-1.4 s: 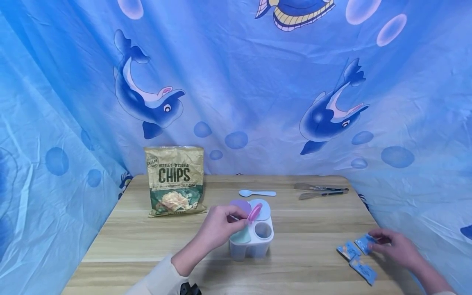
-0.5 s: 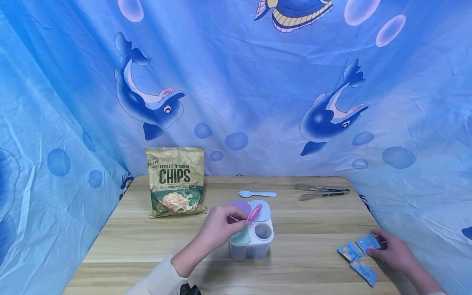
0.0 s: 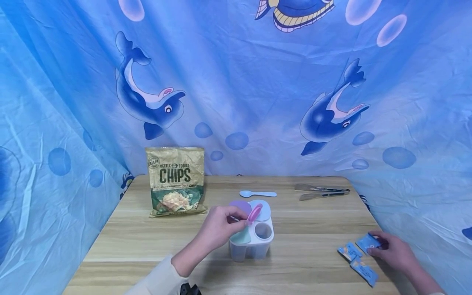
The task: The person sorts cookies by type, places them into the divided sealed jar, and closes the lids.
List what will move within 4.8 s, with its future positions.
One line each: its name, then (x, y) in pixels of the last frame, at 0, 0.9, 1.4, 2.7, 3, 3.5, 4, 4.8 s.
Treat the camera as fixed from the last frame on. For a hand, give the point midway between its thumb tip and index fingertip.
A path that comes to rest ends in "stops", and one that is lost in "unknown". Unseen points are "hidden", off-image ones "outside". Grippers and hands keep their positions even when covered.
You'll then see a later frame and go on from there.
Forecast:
small blue cookie packet: (368, 243) (341, 218) (298, 208) (263, 228) (263, 227) (262, 230) hidden hidden
right hand: (368, 244) (341, 213) (297, 205) (265, 224) (264, 226) (262, 232) (261, 231) (329, 226)

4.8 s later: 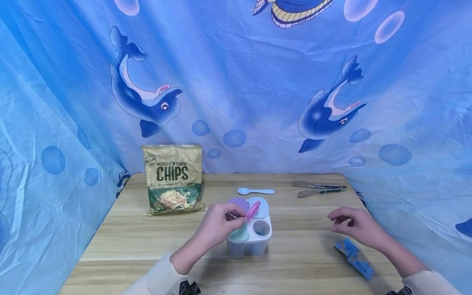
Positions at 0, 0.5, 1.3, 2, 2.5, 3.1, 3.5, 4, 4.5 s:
small blue cookie packet: (347, 248) (347, 248) (345, 248) (345, 247) (342, 241) (331, 223) (305, 210) (270, 214) (261, 225)
right hand: (327, 223) (343, 238) (345, 245) (344, 246) (344, 238) (328, 219) (305, 206) (273, 210) (263, 220)

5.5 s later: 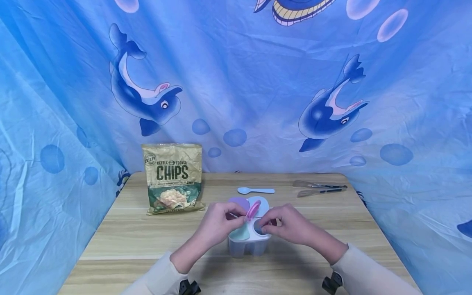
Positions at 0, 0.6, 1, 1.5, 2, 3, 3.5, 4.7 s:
small blue cookie packet: (360, 267) (360, 267) (360, 267) (360, 267) (360, 267) (359, 266) (358, 262) (284, 215)
right hand: (256, 231) (282, 222) (319, 229) (345, 246) (352, 259) (351, 263) (351, 256) (284, 211)

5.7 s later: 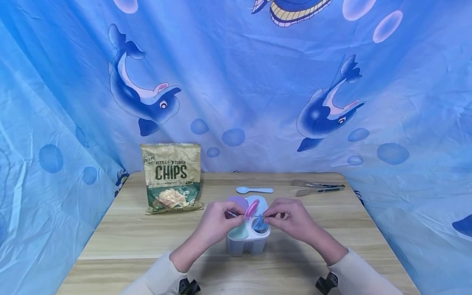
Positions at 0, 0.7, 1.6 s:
right hand: (260, 220) (253, 230) (249, 206)

